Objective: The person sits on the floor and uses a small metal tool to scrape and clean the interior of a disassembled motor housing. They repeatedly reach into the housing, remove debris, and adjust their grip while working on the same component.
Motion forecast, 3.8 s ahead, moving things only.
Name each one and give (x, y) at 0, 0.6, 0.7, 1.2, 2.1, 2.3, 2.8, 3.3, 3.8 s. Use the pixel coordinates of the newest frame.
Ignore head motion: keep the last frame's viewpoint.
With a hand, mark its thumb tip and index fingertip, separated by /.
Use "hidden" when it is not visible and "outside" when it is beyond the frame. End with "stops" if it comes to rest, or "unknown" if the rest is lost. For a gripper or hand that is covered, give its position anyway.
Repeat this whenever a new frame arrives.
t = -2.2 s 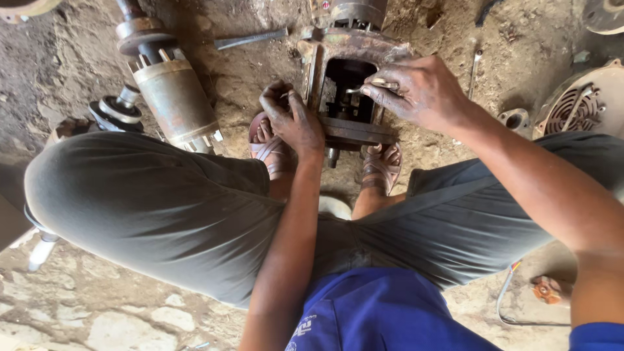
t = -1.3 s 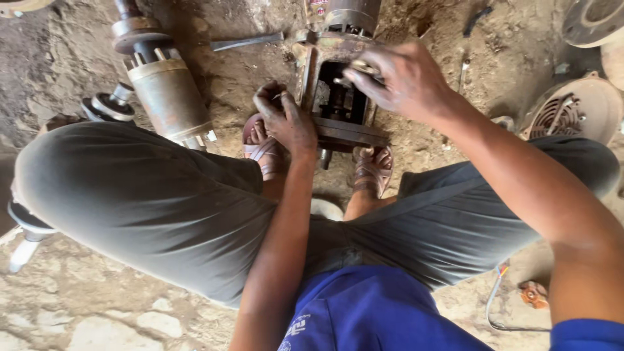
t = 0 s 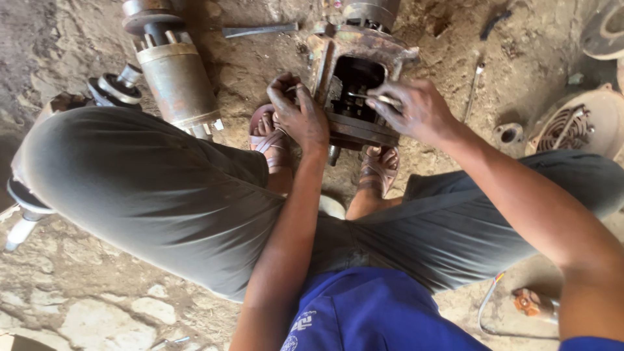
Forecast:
small metal wrench: (375, 98) (345, 88) (306, 82) (377, 87) (383, 86) (377, 91) (380, 95) (316, 72) (299, 73)
right hand: (373, 102)/(377, 94) (343, 94)/(344, 86) (313, 79)/(324, 77) (375, 89)/(376, 86) (384, 85)/(390, 77) (388, 95)/(393, 88) (391, 100)/(390, 91) (319, 74)/(325, 68) (298, 73)/(309, 69)

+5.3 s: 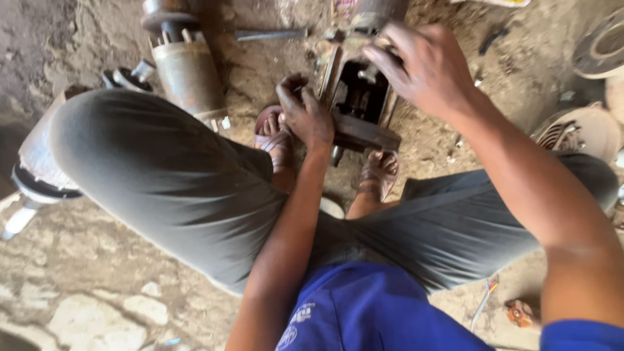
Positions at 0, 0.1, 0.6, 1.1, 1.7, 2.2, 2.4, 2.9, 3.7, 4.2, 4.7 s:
small metal wrench: (376, 57) (384, 71) (386, 96) (315, 86) (373, 89) (377, 95) (380, 96) (314, 62) (350, 93) (379, 75) (340, 83)
left hand: (304, 89)/(299, 79) (306, 89)/(300, 77) (308, 92)/(302, 80) (302, 94)/(296, 80) (305, 92)/(299, 80) (306, 93)/(299, 80) (306, 93)/(300, 82) (298, 91)/(276, 81) (302, 94)/(297, 81) (303, 94)/(298, 80) (301, 89)/(294, 75)
right hand: (372, 57)/(384, 57) (387, 67)/(396, 64) (398, 103)/(395, 94) (323, 83)/(327, 85) (369, 84)/(374, 75) (385, 97)/(384, 87) (388, 99)/(389, 90) (308, 71)/(320, 61) (349, 100)/(355, 93) (383, 73)/(386, 66) (334, 92)/(343, 87)

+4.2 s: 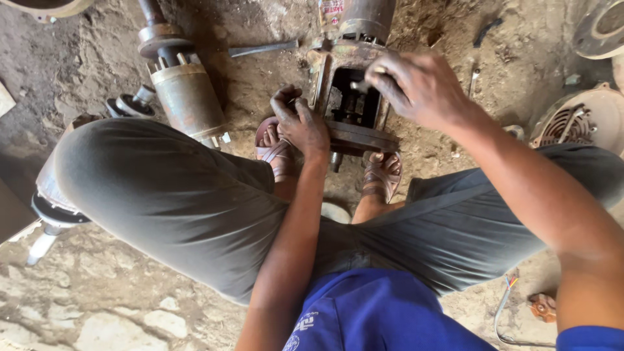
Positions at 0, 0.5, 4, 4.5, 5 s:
small metal wrench: (371, 78) (333, 89) hidden hidden hidden
right hand: (374, 76)/(377, 68) (328, 98)/(336, 92) unknown

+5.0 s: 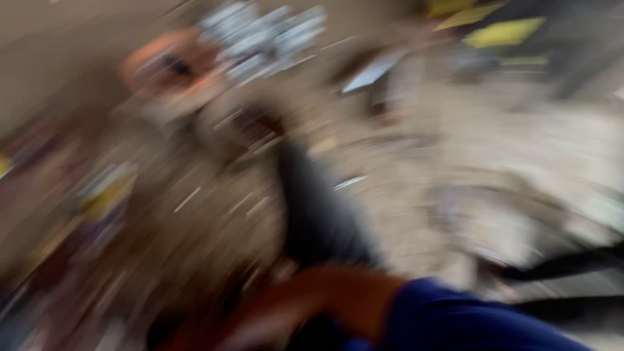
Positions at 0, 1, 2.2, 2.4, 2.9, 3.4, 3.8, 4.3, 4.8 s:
small metal wrench: hidden (195, 299) (184, 316) (181, 318) (186, 321) (184, 320) (181, 348) outside (172, 350)
left hand: (144, 268)/(123, 250) (118, 349)/(99, 327) outside outside outside outside outside outside outside

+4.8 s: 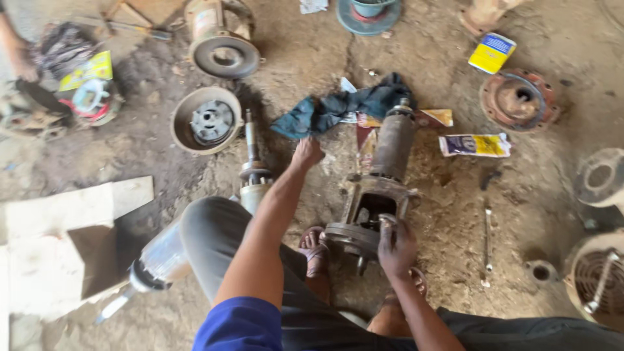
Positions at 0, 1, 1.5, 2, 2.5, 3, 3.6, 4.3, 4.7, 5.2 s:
small metal wrench: (384, 221) (389, 224) (389, 221) (390, 219) (391, 218) (381, 215) (404, 222) (401, 219) (409, 237) (353, 221)
left hand: (327, 147)/(319, 139) (138, 11)/outside unknown
right hand: (387, 222)/(385, 217) (395, 224)/(390, 220) (394, 220)/(389, 217) (393, 219)/(389, 217) (396, 218)/(391, 215) (385, 223)/(380, 212) (408, 220)/(407, 214) (399, 219)/(398, 215) (421, 241)/(416, 234) (353, 224)/(352, 217)

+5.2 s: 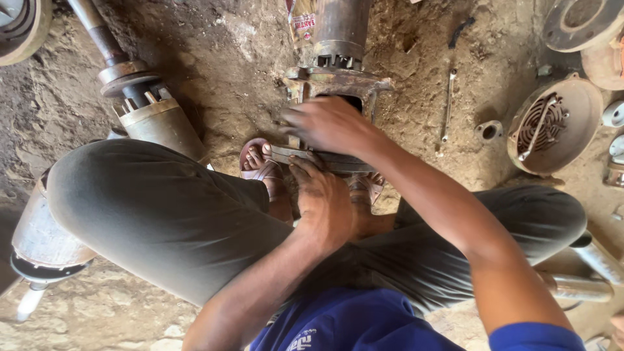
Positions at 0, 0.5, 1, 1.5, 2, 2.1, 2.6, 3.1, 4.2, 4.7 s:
small metal wrench: (295, 122) (359, 130) (362, 129) (299, 112) (360, 129) (357, 128) (361, 137) (327, 90) (301, 116) (348, 142)
left hand: (336, 201)/(318, 178) (335, 197)/(318, 170) (337, 195)/(319, 174) (351, 186)/(324, 170) (350, 190)/(326, 164) (347, 198)/(328, 167) (346, 199)/(327, 166) (353, 182)/(326, 158) (353, 191)/(329, 162) (295, 91)/(282, 99)
right hand: (297, 126)/(294, 117) (362, 126)/(361, 123) (367, 133)/(365, 128) (307, 115)/(297, 110) (364, 123)/(360, 121) (359, 123)/(355, 122) (360, 139)/(359, 134) (320, 102)/(321, 92) (310, 119)/(308, 115) (346, 147)/(353, 137)

